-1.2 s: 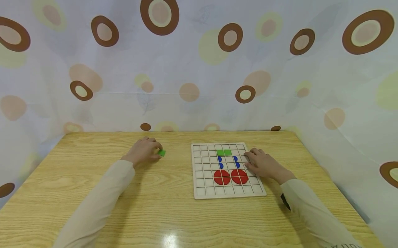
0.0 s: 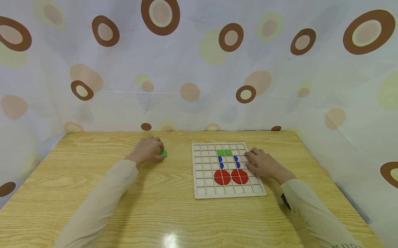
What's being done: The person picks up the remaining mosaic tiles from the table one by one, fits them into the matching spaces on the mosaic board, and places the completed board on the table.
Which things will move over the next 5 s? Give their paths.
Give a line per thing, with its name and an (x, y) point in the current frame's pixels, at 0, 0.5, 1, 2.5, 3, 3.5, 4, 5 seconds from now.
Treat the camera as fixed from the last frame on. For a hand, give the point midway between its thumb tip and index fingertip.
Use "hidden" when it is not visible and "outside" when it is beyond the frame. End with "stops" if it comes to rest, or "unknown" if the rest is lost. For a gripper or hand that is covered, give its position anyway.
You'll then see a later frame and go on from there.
green square mosaic tile: (164, 154) (173, 153) (186, 152) (224, 152) (231, 152) (231, 151) (235, 151) (237, 150)
left hand: (170, 153) (179, 153) (192, 153) (229, 153) (234, 153) (234, 151) (238, 151) (240, 150)

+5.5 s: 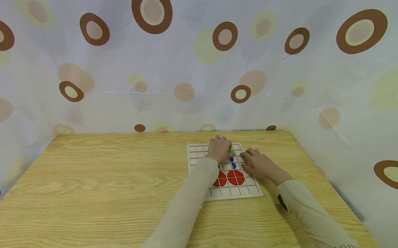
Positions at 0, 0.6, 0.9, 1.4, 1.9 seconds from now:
left hand: (236, 151) (236, 150) (236, 150) (231, 147) (220, 149)

